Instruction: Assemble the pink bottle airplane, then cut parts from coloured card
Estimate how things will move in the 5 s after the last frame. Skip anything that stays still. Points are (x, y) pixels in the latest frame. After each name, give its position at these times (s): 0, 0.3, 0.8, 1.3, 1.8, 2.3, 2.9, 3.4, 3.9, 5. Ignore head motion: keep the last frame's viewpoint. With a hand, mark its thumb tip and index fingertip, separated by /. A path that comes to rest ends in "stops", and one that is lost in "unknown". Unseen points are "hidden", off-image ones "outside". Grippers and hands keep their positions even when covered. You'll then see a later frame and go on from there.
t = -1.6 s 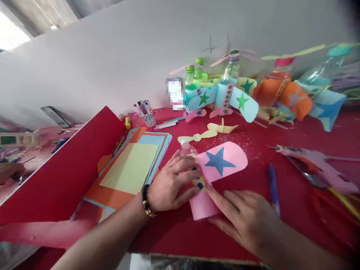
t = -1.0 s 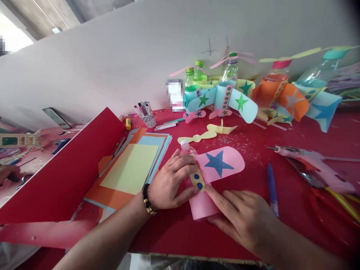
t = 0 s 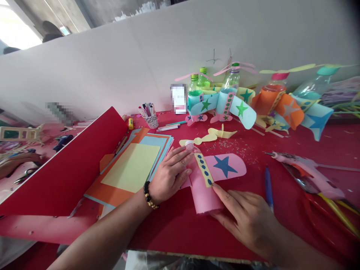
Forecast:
pink bottle airplane: (201, 182) (202, 182) (204, 186) (203, 184) (214, 191) stops
yellow card tail piece with stars: (222, 133) (222, 133) (222, 133) (222, 133) (222, 133) (222, 133) (222, 133) (224, 127) (261, 184) (259, 232)
pink hot glue gun: (305, 169) (305, 169) (305, 169) (305, 169) (305, 169) (305, 169) (308, 167) (303, 166) (342, 157) (293, 211)
left hand: (189, 171)/(197, 155) (187, 171)/(194, 169) (203, 186)/(211, 165) (175, 151)/(176, 153) (215, 231)/(220, 208) (200, 215)/(210, 214) (215, 134)/(214, 129) (222, 128)/(218, 129) (265, 190)/(260, 177) (250, 239)/(252, 235)
right hand: (216, 209)/(213, 187) (217, 212)/(213, 186) (214, 215)/(209, 190) (217, 216)/(213, 188) (254, 222)/(259, 233) (292, 193)/(280, 186) (308, 172)/(320, 180) (304, 174)/(313, 181) (346, 169)/(333, 159) (299, 235)/(283, 215)

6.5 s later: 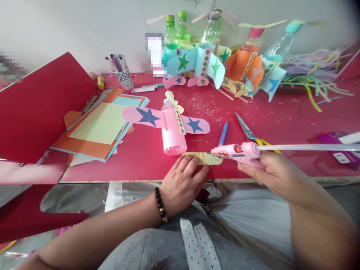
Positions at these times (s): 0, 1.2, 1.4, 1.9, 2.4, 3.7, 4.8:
pink hot glue gun: (243, 154) (240, 158) (238, 154) (240, 158) (241, 164) (232, 153) (226, 157)
right hand: (239, 166)/(241, 165) (239, 171)/(233, 163) (234, 167)/(224, 150) (239, 172)/(228, 157) (242, 180)/(229, 157) (229, 168)/(219, 150) (226, 171)/(217, 149)

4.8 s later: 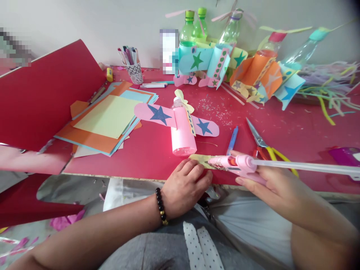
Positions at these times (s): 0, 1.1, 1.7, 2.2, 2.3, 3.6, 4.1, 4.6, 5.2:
yellow card tail piece with stars: (205, 160) (204, 160) (205, 161) (208, 160) (208, 161) (210, 162) (212, 164) (211, 164) (211, 166)
pink hot glue gun: (238, 164) (238, 162) (240, 165) (244, 166) (248, 161) (261, 157) (273, 134) (271, 135) (269, 137)
left hand: (207, 185)/(212, 174) (207, 185)/(212, 174) (208, 184)/(208, 178) (208, 184)/(208, 177) (207, 184)/(209, 178) (206, 184)/(208, 178) (198, 183)/(203, 172) (193, 172)/(196, 167) (192, 172)/(194, 170)
right hand: (238, 178)/(229, 154) (237, 176)/(227, 154) (241, 179)/(231, 155) (245, 179)/(234, 155) (246, 178)/(235, 154) (255, 171)/(260, 176) (270, 143)/(271, 146) (271, 140)/(268, 142) (269, 139)/(274, 140)

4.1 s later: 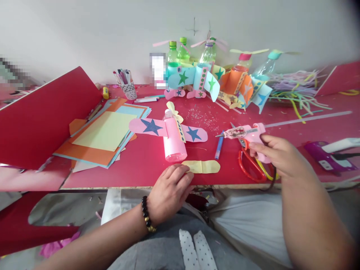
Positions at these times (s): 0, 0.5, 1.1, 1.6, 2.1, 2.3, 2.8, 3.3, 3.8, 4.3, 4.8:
yellow card tail piece with stars: (201, 167) (201, 167) (201, 169) (197, 174) (183, 160) (179, 148) (179, 141) (177, 143) (170, 147) stops
left hand: (191, 185)/(194, 175) (185, 176)/(188, 171) (184, 176)/(187, 174) (179, 175)/(182, 175) (166, 165)/(167, 161) (162, 154)/(160, 149) (172, 141)/(170, 141) (172, 147)/(168, 143) (165, 150)/(161, 147) stops
right hand: (248, 143)/(251, 146) (250, 141)/(250, 143) (250, 140)/(255, 141) (210, 201)/(213, 173) (201, 157)/(202, 160) (194, 143)/(197, 145) (193, 140)/(190, 141) (191, 142)/(188, 142) (185, 143)/(181, 143) (185, 144)/(179, 144) (185, 145)/(175, 146)

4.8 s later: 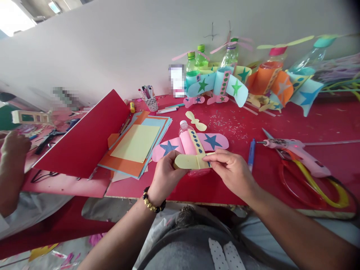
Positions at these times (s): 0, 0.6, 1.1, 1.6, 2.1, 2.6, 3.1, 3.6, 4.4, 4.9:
left hand: (191, 167)/(186, 163) (191, 168)/(185, 165) (190, 167)/(185, 166) (189, 169)/(184, 167) (188, 169)/(184, 167) (186, 168)/(184, 164) (187, 170)/(192, 169) (192, 178)/(196, 161) (196, 180)/(197, 161) (194, 181)/(198, 161)
right hand: (212, 159)/(202, 161) (211, 160)/(200, 161) (212, 159)/(200, 161) (211, 160)/(199, 161) (211, 160)/(199, 161) (210, 162)/(198, 162) (208, 165)/(197, 162) (203, 169)/(193, 162) (204, 170)/(192, 163) (206, 171)/(192, 161)

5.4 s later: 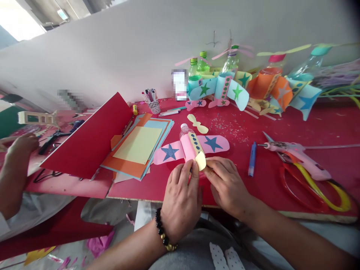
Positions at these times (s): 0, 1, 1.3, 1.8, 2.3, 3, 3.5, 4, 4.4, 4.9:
pink bottle airplane: (191, 148) (192, 147) (192, 146) (193, 145) (193, 147) (196, 146) (197, 147) stops
yellow card tail piece with stars: (201, 161) (207, 161) (206, 159) (208, 161) (206, 160) (207, 160) (209, 160) (209, 159) (203, 163) (206, 161)
left hand: (197, 186)/(200, 165) (201, 185)/(203, 164) (202, 184)/(204, 164) (199, 183)/(206, 169) (197, 182)/(205, 164) (201, 186)/(209, 168) (201, 187)/(209, 171) (201, 186)/(209, 170) (173, 171)/(171, 165) (189, 167)/(185, 158)
right hand: (210, 177)/(196, 165) (211, 177)/(199, 165) (214, 178)/(200, 164) (218, 179)/(203, 167) (218, 181)/(201, 165) (226, 179)/(212, 164) (228, 172)/(217, 157) (222, 160)/(218, 141) (232, 157)/(230, 140) (223, 162)/(220, 145)

